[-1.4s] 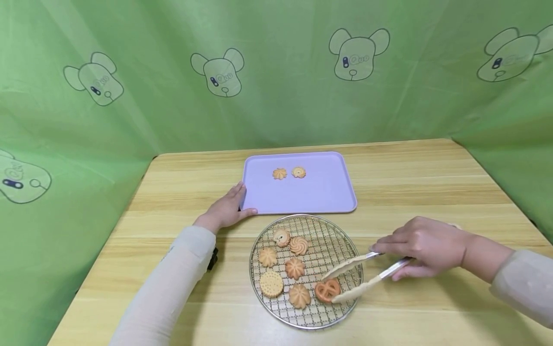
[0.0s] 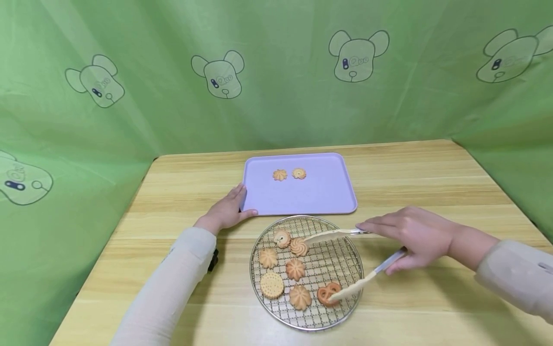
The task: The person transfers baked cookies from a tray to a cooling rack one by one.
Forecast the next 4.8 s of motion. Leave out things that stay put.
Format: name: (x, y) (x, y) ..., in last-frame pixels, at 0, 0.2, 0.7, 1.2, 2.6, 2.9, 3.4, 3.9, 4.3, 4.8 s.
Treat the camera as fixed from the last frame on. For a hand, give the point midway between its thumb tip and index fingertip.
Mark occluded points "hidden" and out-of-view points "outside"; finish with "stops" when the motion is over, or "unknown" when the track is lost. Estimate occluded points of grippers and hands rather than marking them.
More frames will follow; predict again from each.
metal tongs with cream tips: (365, 253) (361, 248) (349, 229) (336, 210) (325, 184) stops
right hand: (384, 247) (380, 242) (366, 224) (355, 208) (345, 184) (344, 188) (342, 186) stops

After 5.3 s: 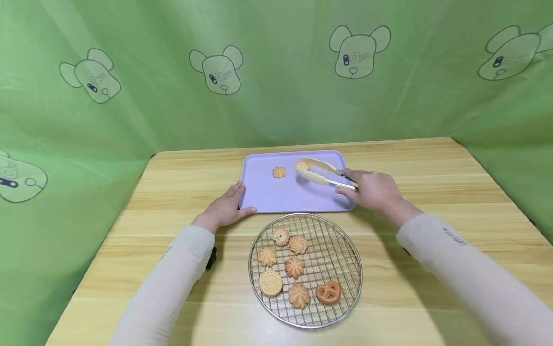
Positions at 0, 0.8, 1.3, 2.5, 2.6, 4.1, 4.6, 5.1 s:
metal tongs with cream tips: (332, 178) (346, 190) (352, 207) (361, 238) (361, 239) (349, 235) (336, 225) (323, 208)
pale ring-shaped swirl cookie: (302, 167) (309, 184) (312, 207) (319, 251) (318, 253) (321, 262) stops
right hand: (353, 179) (369, 191) (374, 208) (382, 236) (381, 237) (369, 231) (354, 223) (341, 207)

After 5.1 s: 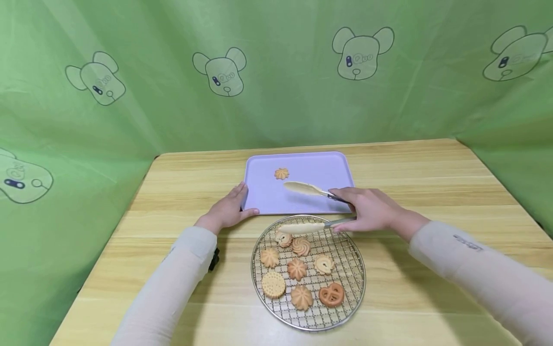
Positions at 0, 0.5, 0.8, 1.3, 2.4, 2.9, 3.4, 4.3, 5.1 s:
metal tongs with cream tips: (326, 210) (313, 197) (312, 191) (309, 184) (302, 180) (301, 182) (301, 182) (314, 185) (334, 193)
golden flower-shaped cookie: (282, 173) (282, 173) (282, 173) (282, 173) (282, 173) (280, 174) (279, 174) (282, 177) (295, 191)
right hand: (344, 208) (334, 196) (331, 191) (329, 186) (322, 190) (321, 186) (321, 184) (335, 186) (356, 193)

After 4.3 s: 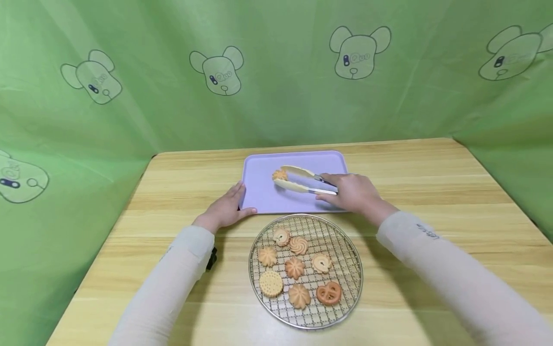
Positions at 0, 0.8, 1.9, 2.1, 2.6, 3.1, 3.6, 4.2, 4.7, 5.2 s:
metal tongs with cream tips: (311, 184) (332, 192) (347, 212) (349, 215) (349, 218) (349, 219) (346, 207) (340, 203) (337, 196) (338, 187)
golden flower-shaped cookie: (280, 176) (293, 190) (308, 217) (308, 223) (311, 228) stops
right hand: (332, 185) (353, 192) (370, 211) (370, 214) (370, 217) (370, 217) (370, 207) (360, 203) (357, 198) (360, 189)

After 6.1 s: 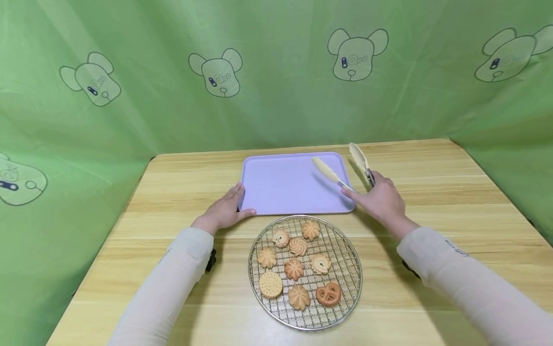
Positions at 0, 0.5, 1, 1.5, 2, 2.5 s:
metal tongs with cream tips: (354, 177) (368, 175) (376, 176) (381, 178) stops
right hand: (371, 180) (382, 180) (390, 182) (394, 186) stops

